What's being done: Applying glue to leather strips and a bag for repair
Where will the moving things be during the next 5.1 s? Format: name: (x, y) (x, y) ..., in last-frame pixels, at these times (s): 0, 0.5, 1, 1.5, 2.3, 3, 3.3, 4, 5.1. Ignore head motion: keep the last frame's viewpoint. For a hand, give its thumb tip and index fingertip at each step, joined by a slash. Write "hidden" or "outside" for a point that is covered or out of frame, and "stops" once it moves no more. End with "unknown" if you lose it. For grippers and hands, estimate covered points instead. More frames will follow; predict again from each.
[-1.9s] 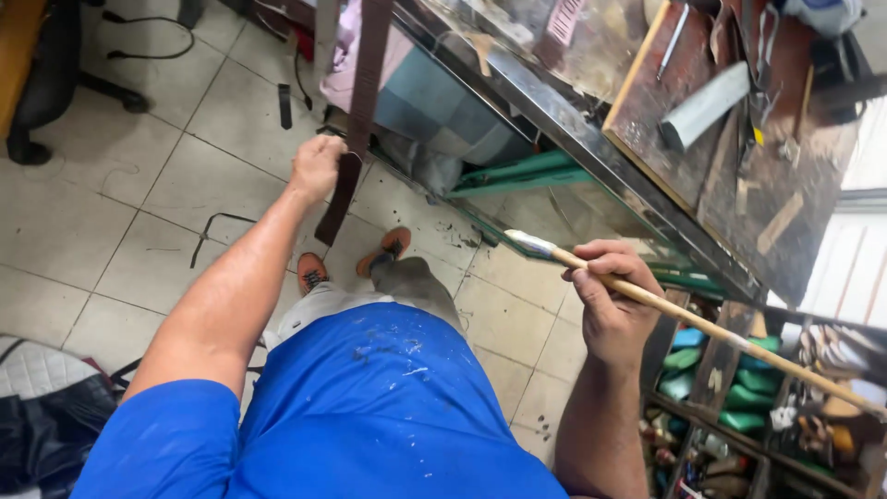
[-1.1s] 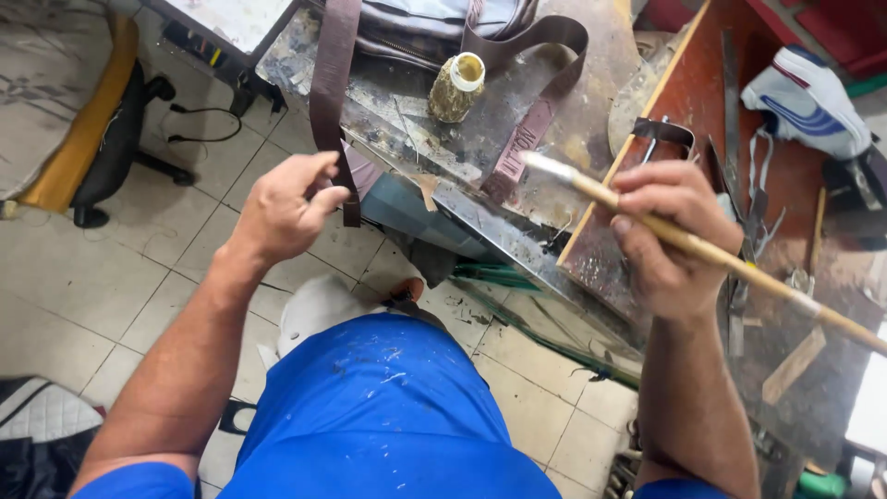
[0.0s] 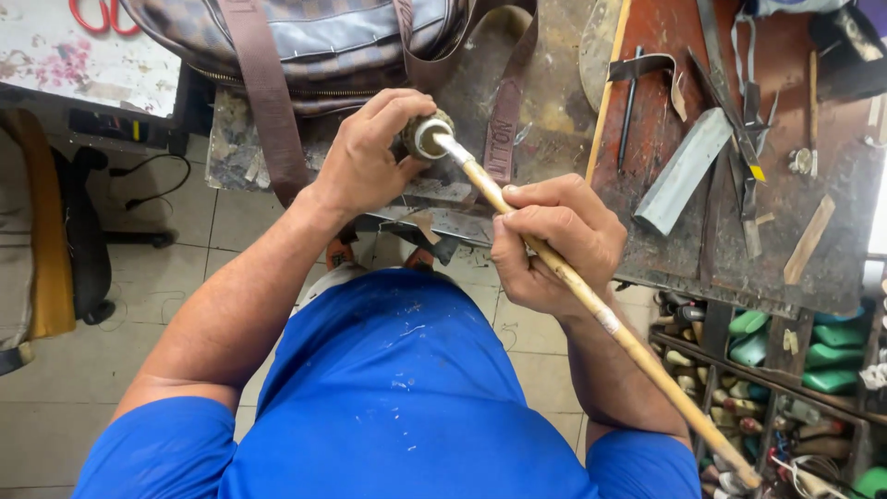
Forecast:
long wooden-handled brush: (596, 308) (496, 218) (555, 158) (577, 128) (676, 95) (669, 91) (679, 57) (671, 49) (567, 219)
small glue-crusted jar: (427, 136) (424, 132) (428, 135) (439, 135) (414, 115) (414, 115) (414, 115) (414, 115) (433, 139)
left hand: (431, 154)/(433, 108) (430, 150)/(441, 107) (415, 148)/(439, 108) (428, 141)/(443, 106) (429, 160)/(392, 66) (497, 241)/(495, 197) (493, 245)/(500, 195) (483, 242)/(494, 198) (446, 155)/(415, 101)
right hand: (500, 211)/(506, 225) (440, 149)/(436, 158) (448, 131)/(459, 137) (475, 118)/(487, 121) (542, 99)/(548, 89) (539, 87)/(534, 93) (532, 75)/(540, 73) (526, 86)/(536, 82) (472, 160)/(474, 157)

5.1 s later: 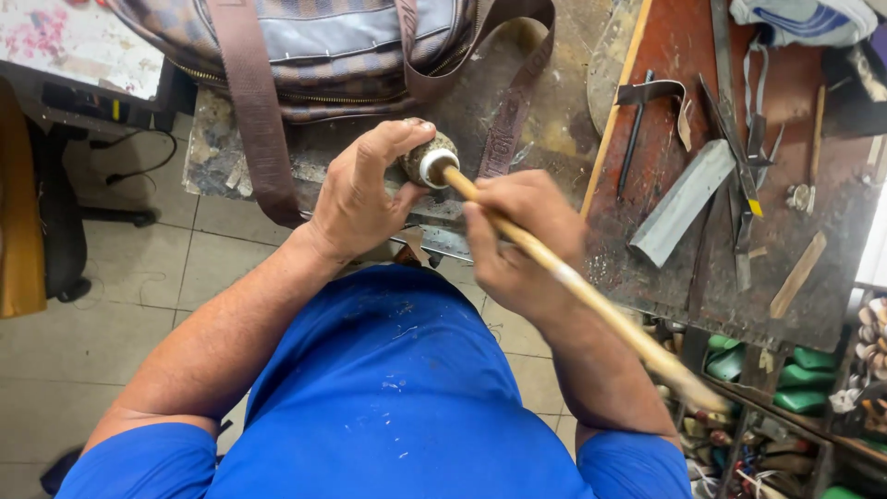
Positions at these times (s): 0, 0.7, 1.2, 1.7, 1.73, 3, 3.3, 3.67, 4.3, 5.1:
long wooden-handled brush: (565, 274) (568, 198) (566, 200) (688, 256) (690, 243) (644, 290) (617, 275) (632, 173) (712, 154) (701, 206)
small glue-crusted jar: (431, 161) (431, 163) (431, 158) (421, 131) stops
left hand: (443, 181)/(414, 126) (440, 181)/(419, 134) (439, 179)/(416, 136) (424, 152)/(405, 103) (425, 152)/(406, 101) (458, 241)/(469, 234) (459, 240)/(467, 237) (457, 238)/(463, 241) stops
right hand: (470, 200)/(472, 200) (469, 161)/(474, 168) (465, 161)/(471, 172) (654, 218)/(674, 233) (651, 217)/(668, 225) (518, 235)/(513, 245) (520, 198)/(518, 209) (559, 120)/(557, 127) (522, 169)/(534, 174) (539, 159)/(550, 168)

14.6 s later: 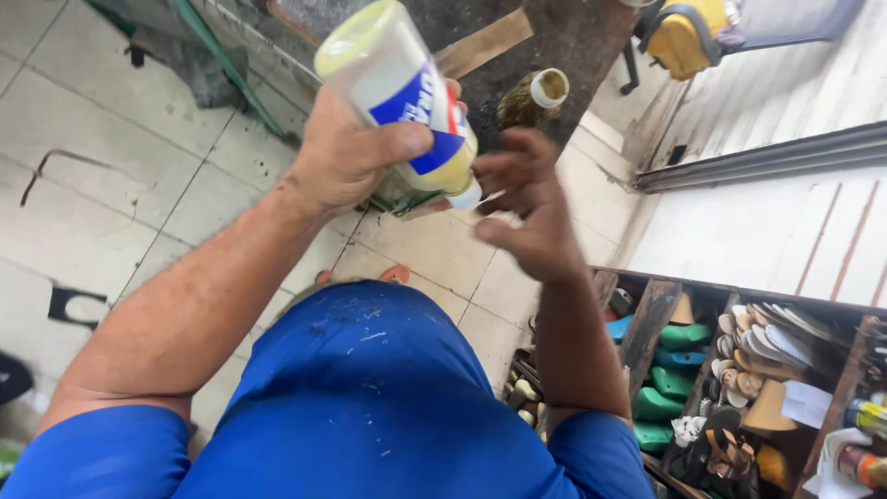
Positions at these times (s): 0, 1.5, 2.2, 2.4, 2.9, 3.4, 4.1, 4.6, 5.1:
large glue bottle with blue label: (402, 100) outside outside outside outside outside outside outside outside
small white bottle cap: (466, 197) hidden hidden hidden hidden (574, 59) (560, 64) stops
small translucent bottle plug: hidden hidden hidden hidden hidden (581, 52) (583, 73) (595, 71) (591, 71)
left hand: (427, 143)/(438, 80) outside (487, 7)/outside (483, 23)/outside outside outside outside outside outside
right hand: (482, 216)/(515, 135) outside outside outside (592, 2)/outside (556, 72)/(575, 43) (594, 81)/(622, 58) (587, 77)/(606, 62) (587, 82)/(599, 60)

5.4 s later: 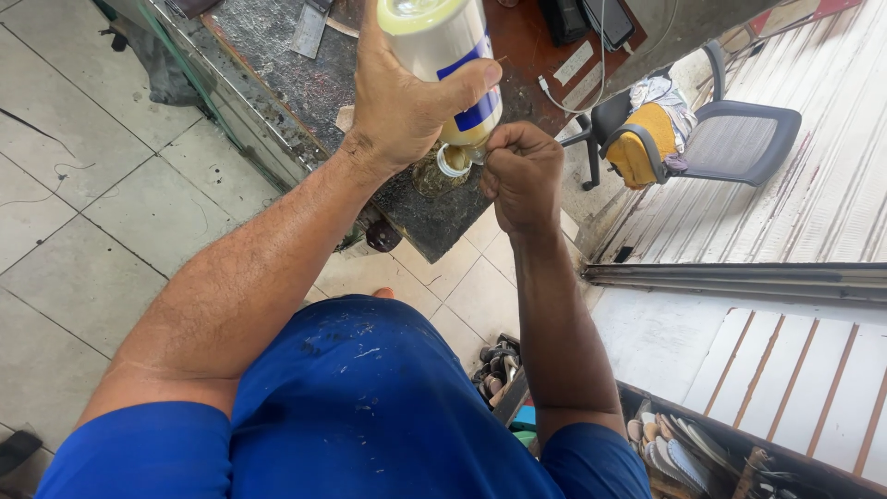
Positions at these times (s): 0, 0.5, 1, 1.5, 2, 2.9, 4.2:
large glue bottle with blue label: (446, 67) (420, 69) (405, 70) (395, 70) (396, 72) (398, 72) (406, 73)
small translucent bottle plug: (478, 157) (471, 158) (463, 159) (456, 160) (455, 164) (453, 166) (482, 189)
left hand: (488, 73)/outside (460, 86)/outside (444, 79)/(374, 4) (420, 59)/outside (426, 58)/(361, 5) (432, 59)/(368, 6) (435, 61)/(369, 2)
right hand: (489, 161)/(490, 151) (486, 163)/(479, 159) (485, 165)/(472, 171) (469, 170)/(458, 180) (477, 179)/(467, 189) (479, 183)/(469, 173) (484, 178)/(501, 160)

